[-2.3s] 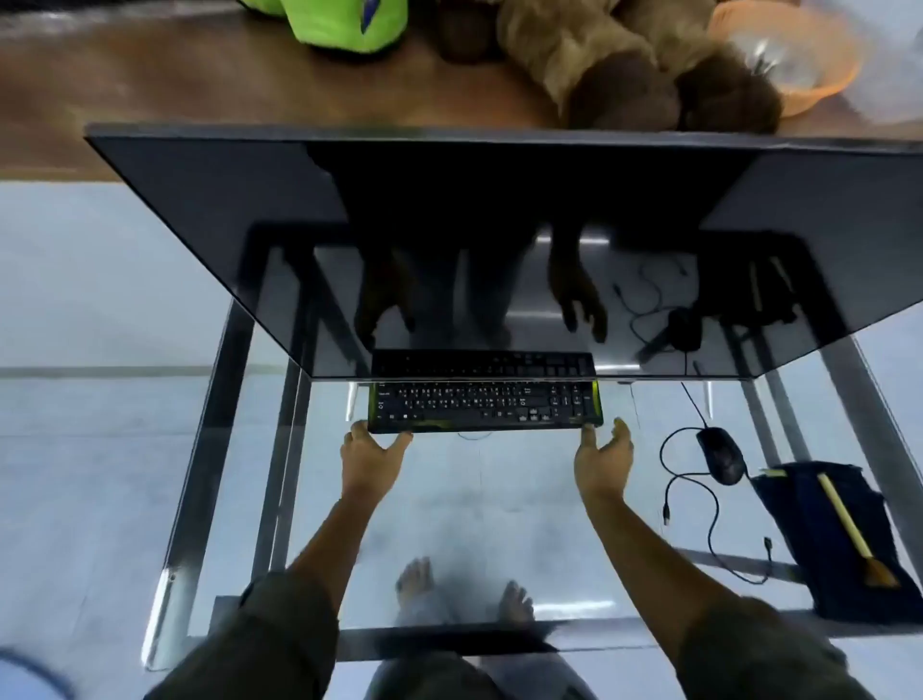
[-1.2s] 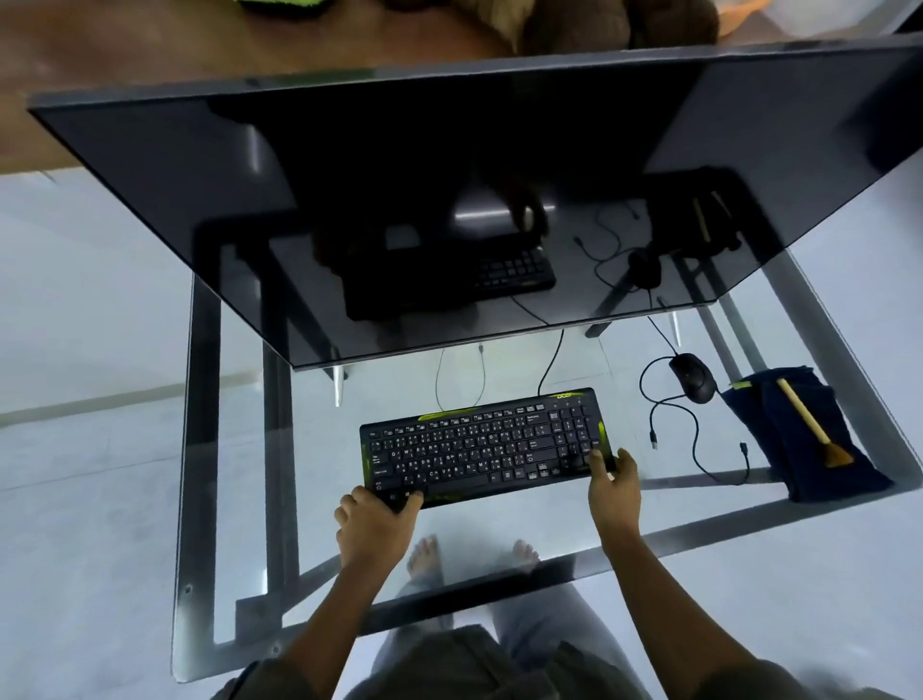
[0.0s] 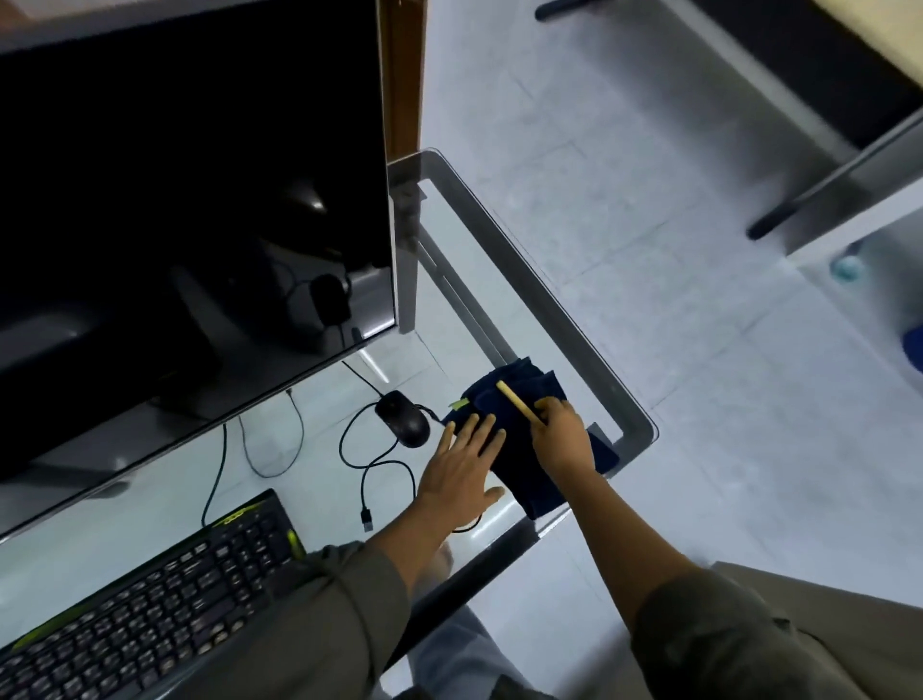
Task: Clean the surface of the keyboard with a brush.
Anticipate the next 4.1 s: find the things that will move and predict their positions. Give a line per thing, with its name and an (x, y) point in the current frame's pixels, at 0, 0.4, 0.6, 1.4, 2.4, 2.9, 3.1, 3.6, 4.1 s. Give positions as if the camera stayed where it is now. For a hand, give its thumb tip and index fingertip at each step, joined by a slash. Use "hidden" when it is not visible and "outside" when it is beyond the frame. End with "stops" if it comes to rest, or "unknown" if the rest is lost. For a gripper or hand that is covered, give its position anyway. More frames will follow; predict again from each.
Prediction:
small wooden-handled brush: (531, 414) (496, 427) (334, 493) outside outside outside outside outside outside
left hand: (502, 484)/(498, 426) (440, 499)/(423, 436) (313, 548)/(277, 472) outside stops
right hand: (539, 421)/(538, 406) (496, 434)/(500, 433) (362, 482)/(362, 485) outside outside outside outside outside outside

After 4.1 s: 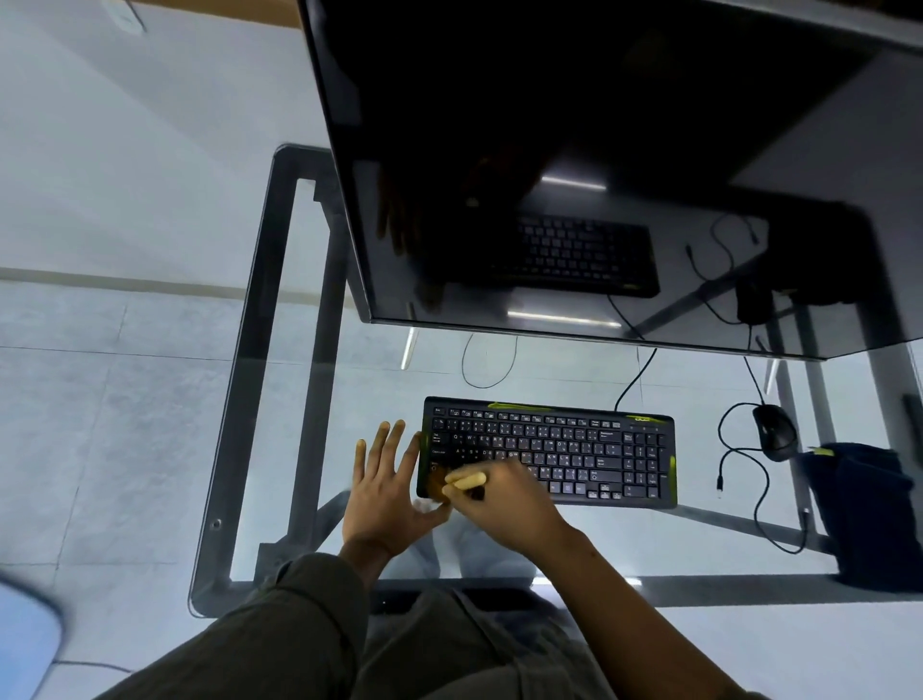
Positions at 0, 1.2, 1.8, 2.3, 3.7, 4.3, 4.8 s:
small wooden-handled brush: (457, 481) (476, 467) (491, 467) (490, 428) (499, 430) (515, 433) (513, 439)
right hand: (453, 481)/(449, 472) (467, 481)/(460, 466) (489, 469)/(486, 464) (474, 436)/(476, 427) (486, 434)/(489, 428) (502, 436)/(506, 431) (510, 436)/(513, 431)

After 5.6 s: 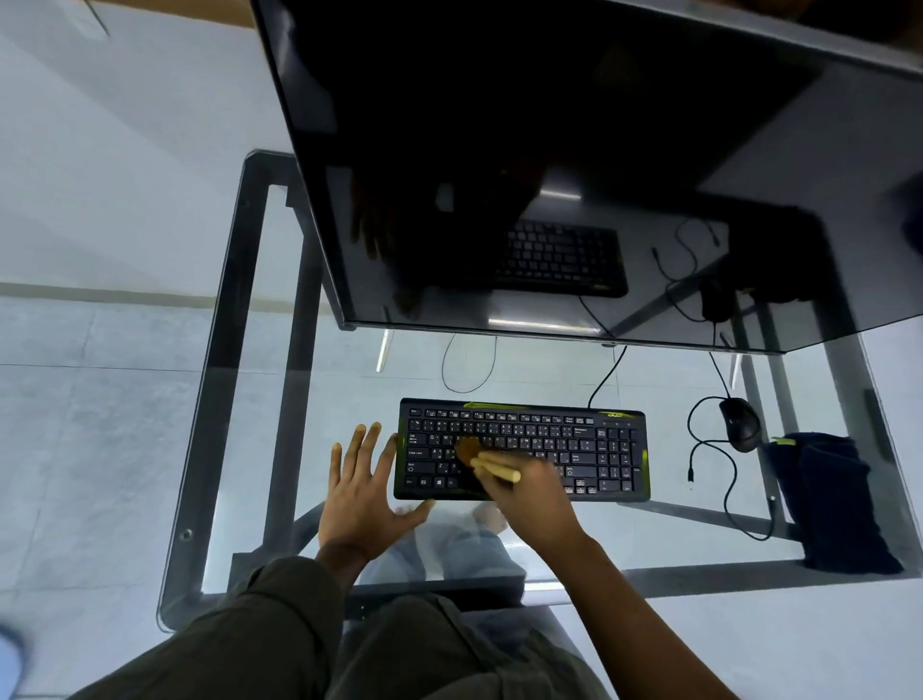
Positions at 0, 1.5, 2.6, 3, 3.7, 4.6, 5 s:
small wooden-handled brush: (486, 462) (528, 471) (506, 430) (535, 428) (535, 455) (566, 465) (564, 478)
right hand: (479, 469)/(480, 456) (511, 483)/(510, 475) (508, 427)/(509, 420) (529, 434)/(527, 427) (536, 456)/(532, 444) (558, 475)/(553, 471) (564, 484)/(555, 478)

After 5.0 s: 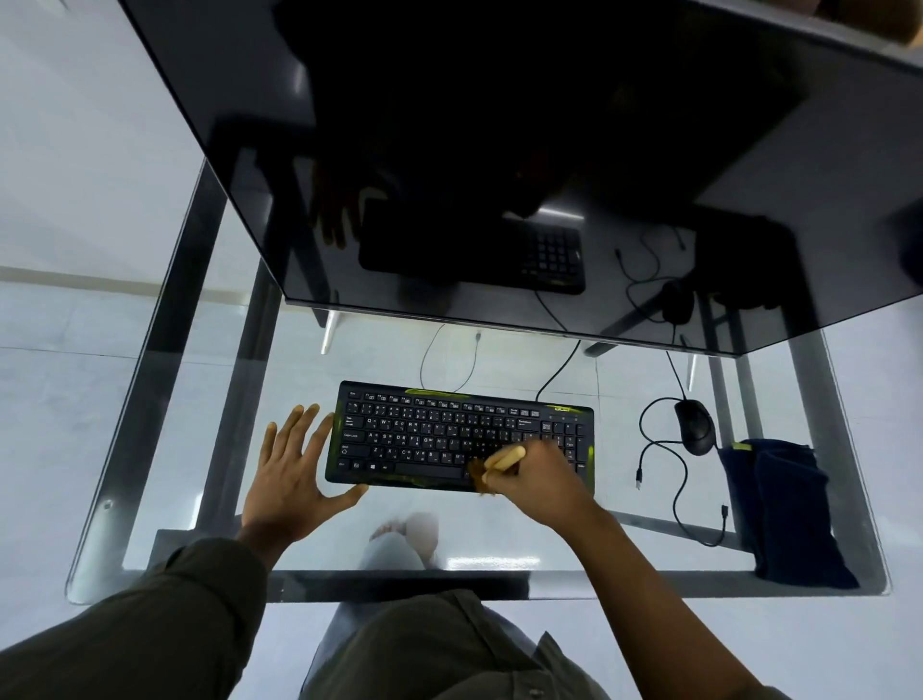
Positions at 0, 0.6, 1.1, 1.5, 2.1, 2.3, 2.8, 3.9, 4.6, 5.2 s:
small wooden-handled brush: (496, 465) (482, 459) (477, 444) (476, 421) (493, 414) (495, 421) (522, 418) (494, 456) (513, 454) (514, 428)
right hand: (495, 471)/(488, 465) (479, 462)/(474, 456) (477, 439)/(472, 434) (466, 428)/(464, 422) (489, 412)/(489, 410) (495, 417)/(496, 415) (513, 420)/(515, 422) (486, 463)/(482, 453) (507, 456)/(505, 451) (505, 430)/(506, 425)

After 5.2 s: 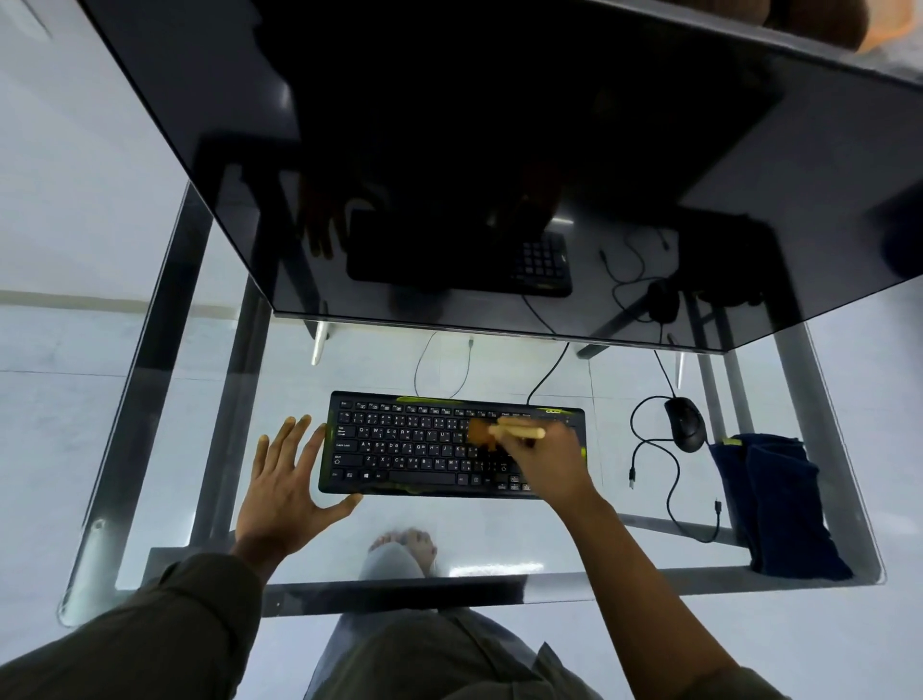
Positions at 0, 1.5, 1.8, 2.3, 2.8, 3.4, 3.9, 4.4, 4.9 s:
small wooden-handled brush: (505, 432) (542, 436) (549, 462) (532, 463) (524, 435) (586, 446) (577, 460) (594, 470) (581, 445)
right hand: (496, 434)/(498, 428) (529, 448)/(527, 441) (548, 469)/(538, 473) (534, 456)/(526, 462) (515, 436)/(512, 428) (575, 450)/(571, 439) (574, 464)/(569, 459) (591, 473)/(580, 481) (560, 456)/(553, 452)

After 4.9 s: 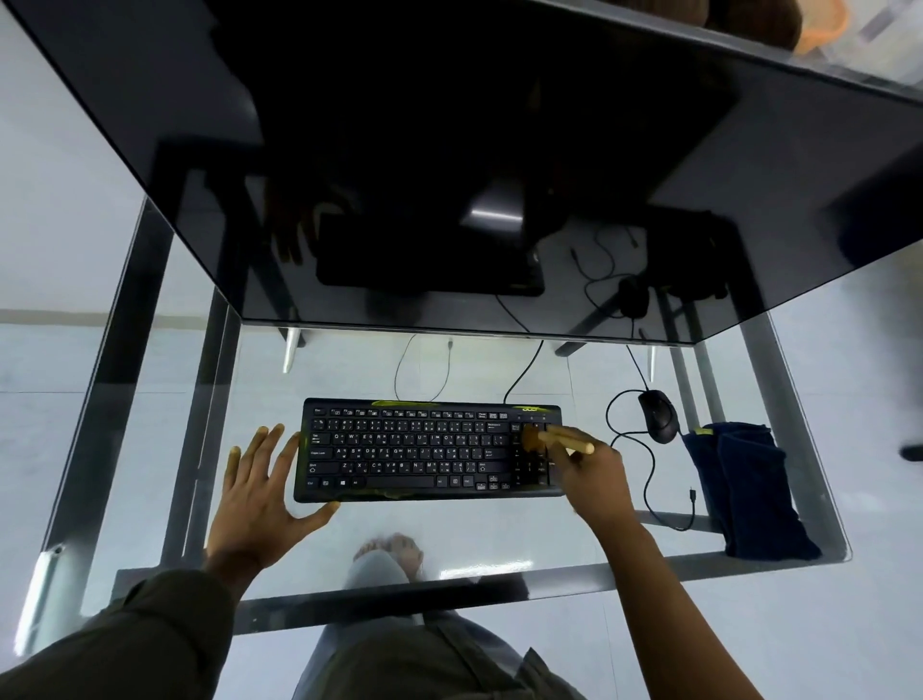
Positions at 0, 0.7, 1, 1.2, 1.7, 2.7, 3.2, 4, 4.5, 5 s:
small wooden-handled brush: (557, 442) (550, 455) (531, 463) (523, 456) (496, 444) (502, 453) (475, 449) (419, 450) (380, 443) (337, 454)
right hand: (536, 454)/(530, 450) (542, 465)/(532, 467) (527, 467)/(518, 469) (516, 466)/(509, 466) (494, 448)/(485, 455) (495, 456)/(488, 463) (468, 447)/(460, 441) (415, 444)/(408, 436) (374, 445)/(369, 438) (327, 450)/(322, 443)

